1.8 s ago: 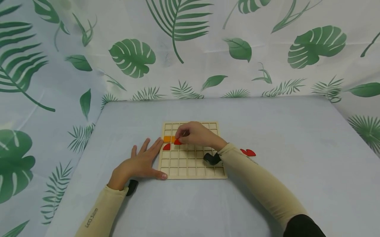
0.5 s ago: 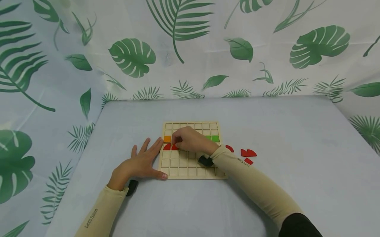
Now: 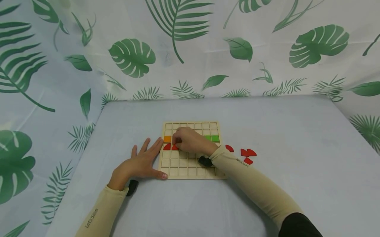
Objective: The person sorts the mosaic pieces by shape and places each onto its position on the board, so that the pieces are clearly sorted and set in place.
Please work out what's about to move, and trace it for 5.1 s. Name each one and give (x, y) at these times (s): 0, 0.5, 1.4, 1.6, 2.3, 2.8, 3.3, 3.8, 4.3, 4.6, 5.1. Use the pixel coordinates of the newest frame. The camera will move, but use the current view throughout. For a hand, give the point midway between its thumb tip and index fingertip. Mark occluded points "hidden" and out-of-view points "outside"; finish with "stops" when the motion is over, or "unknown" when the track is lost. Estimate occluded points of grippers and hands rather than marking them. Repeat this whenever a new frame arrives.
red quarter-circle mosaic piece: (229, 149) (229, 149) (229, 149) (229, 149) (229, 149) (229, 149) (230, 148) (229, 148) (229, 143) (226, 140) (217, 140)
right hand: (181, 145) (183, 145) (201, 132) (206, 131) (225, 131) (232, 138) (234, 147) (234, 149) (235, 144) (233, 140) (223, 138)

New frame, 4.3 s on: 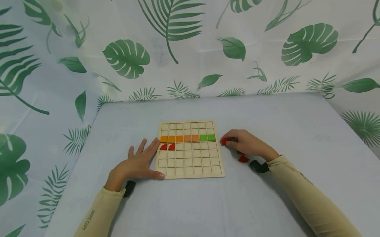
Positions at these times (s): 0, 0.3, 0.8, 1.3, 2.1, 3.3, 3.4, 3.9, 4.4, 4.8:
red quarter-circle mosaic piece: (224, 142) (222, 138) (212, 138) (203, 140) (192, 140) (181, 145) stops
right hand: (230, 143) (228, 138) (219, 137) (209, 137) (198, 138) (187, 142) (186, 142) stops

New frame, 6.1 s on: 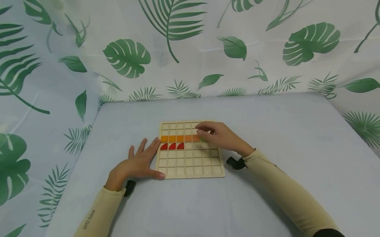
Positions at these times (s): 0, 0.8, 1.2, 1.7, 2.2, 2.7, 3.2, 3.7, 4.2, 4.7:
red quarter-circle mosaic piece: (241, 150) (241, 150) (241, 150) (241, 150) (241, 150) (240, 146) (237, 142) (228, 140) (217, 138) (209, 138)
right hand: (203, 131) (225, 132) (234, 136) (241, 143) (245, 152) (245, 149) (242, 144) (233, 140) (223, 136) (217, 136)

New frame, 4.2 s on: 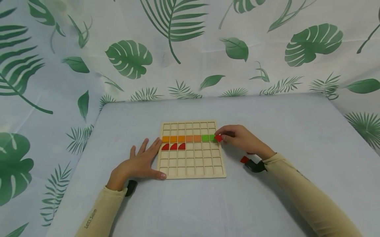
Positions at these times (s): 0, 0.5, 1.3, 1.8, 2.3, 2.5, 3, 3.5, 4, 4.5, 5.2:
red quarter-circle mosaic piece: (218, 138) (210, 138) (200, 139) (194, 141) (191, 143) (190, 144) stops
right hand: (224, 136) (218, 136) (208, 136) (202, 137) (197, 139) (197, 141) (195, 143) (196, 145) (197, 144) (204, 139) (223, 135)

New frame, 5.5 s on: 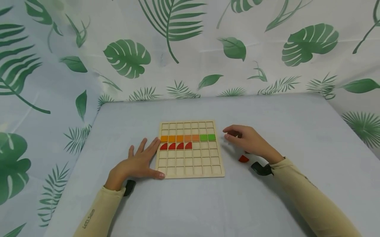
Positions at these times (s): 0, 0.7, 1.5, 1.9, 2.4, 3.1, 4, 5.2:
red quarter-circle mosaic piece: hidden (249, 151) (248, 149) (248, 149) (246, 144) (233, 137) (216, 137) (201, 139)
right hand: (230, 134) (245, 141) (253, 151) (253, 150) (252, 148) (239, 138) (224, 136) (208, 137)

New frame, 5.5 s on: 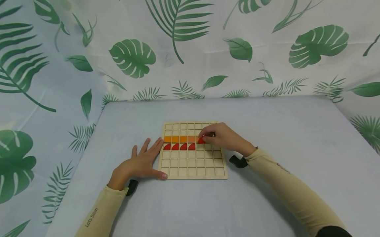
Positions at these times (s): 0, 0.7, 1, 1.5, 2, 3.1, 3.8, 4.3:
right hand: (208, 139) (205, 143) (204, 144) (206, 144) (207, 145) (220, 139) (233, 142) (243, 149)

